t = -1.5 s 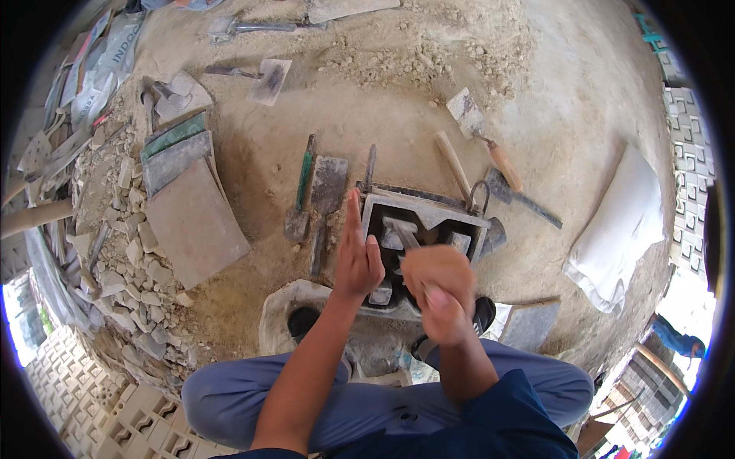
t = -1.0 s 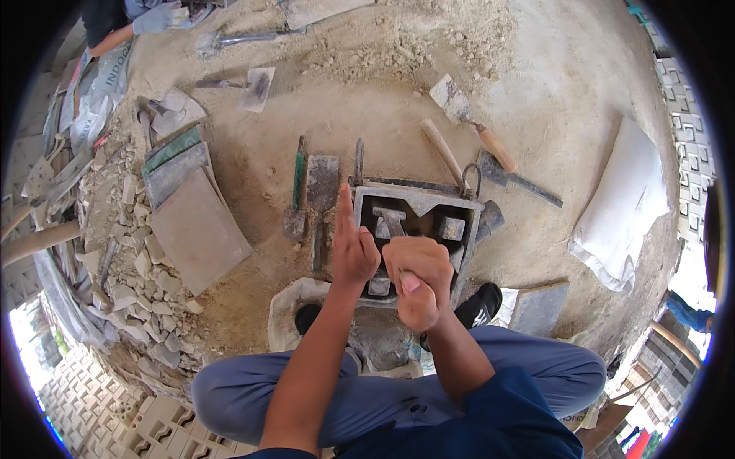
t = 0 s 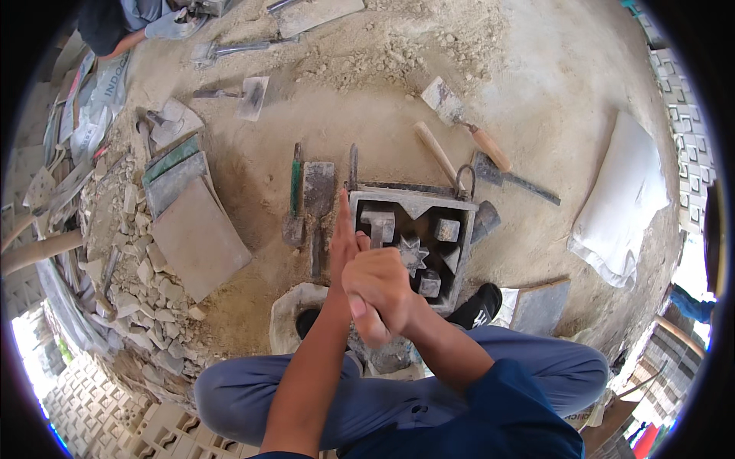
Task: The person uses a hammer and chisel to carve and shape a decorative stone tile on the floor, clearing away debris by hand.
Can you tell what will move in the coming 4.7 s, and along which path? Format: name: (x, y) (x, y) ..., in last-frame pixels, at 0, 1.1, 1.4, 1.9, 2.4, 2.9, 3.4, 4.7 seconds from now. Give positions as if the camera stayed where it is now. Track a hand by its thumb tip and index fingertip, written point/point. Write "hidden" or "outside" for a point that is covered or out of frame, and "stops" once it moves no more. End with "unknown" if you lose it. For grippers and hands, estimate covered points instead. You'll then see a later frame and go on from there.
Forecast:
T-shaped metal tamping tool: (377, 234) (378, 234) (387, 224) (383, 222) (393, 221) (391, 222) (394, 223) (390, 215)
left hand: (360, 238)/(341, 197) (364, 249)/(335, 208) (367, 247)/(337, 206) (373, 243)/(340, 201) (374, 245)/(336, 204) (379, 239)/(340, 198) (383, 234)/(336, 194) (389, 230)/(339, 189)
right hand: (353, 299)/(363, 298) (332, 326)/(342, 319) (336, 309)/(344, 298) (333, 288)/(339, 283) (340, 283)/(350, 286) (336, 274)/(342, 272) (327, 266)/(336, 265) (316, 255)/(325, 256)

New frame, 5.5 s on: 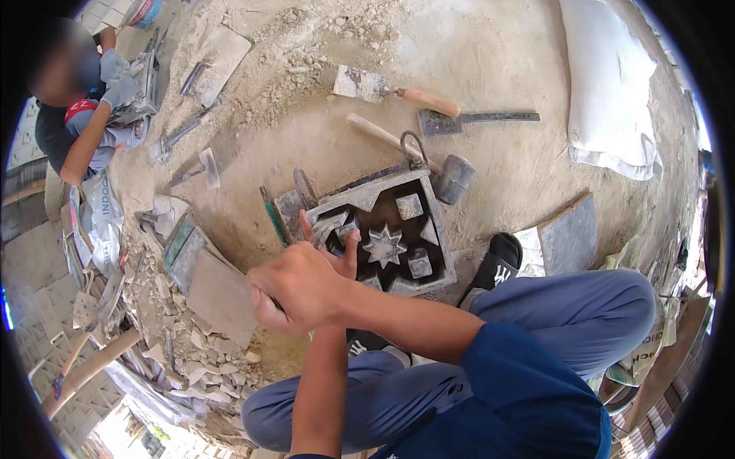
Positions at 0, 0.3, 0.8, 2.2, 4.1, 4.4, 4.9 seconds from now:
T-shaped metal tamping tool: (320, 233) (320, 223) (327, 219) (306, 235) (333, 243) (321, 242) (363, 246)
right hand: (267, 292)/(277, 289) (276, 290)/(281, 287) (280, 273)/(288, 273) (297, 190)/(325, 218) (378, 226)/(380, 251) (339, 209)/(355, 238) (431, 213)/(428, 246)

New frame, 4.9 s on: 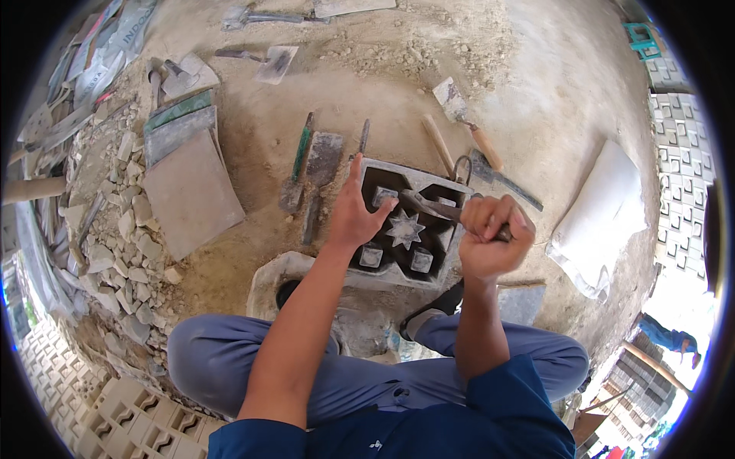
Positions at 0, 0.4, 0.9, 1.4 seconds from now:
T-shaped metal tamping tool: (440, 209) (460, 215) (462, 208) (454, 200)
left hand: (394, 200)/(357, 153) (398, 208)/(357, 152) (404, 227)/(369, 157) (400, 227)/(367, 157)
right hand: (517, 210)/(491, 234) (542, 231)/(508, 246) (520, 219)/(499, 234) (493, 177)/(492, 214)

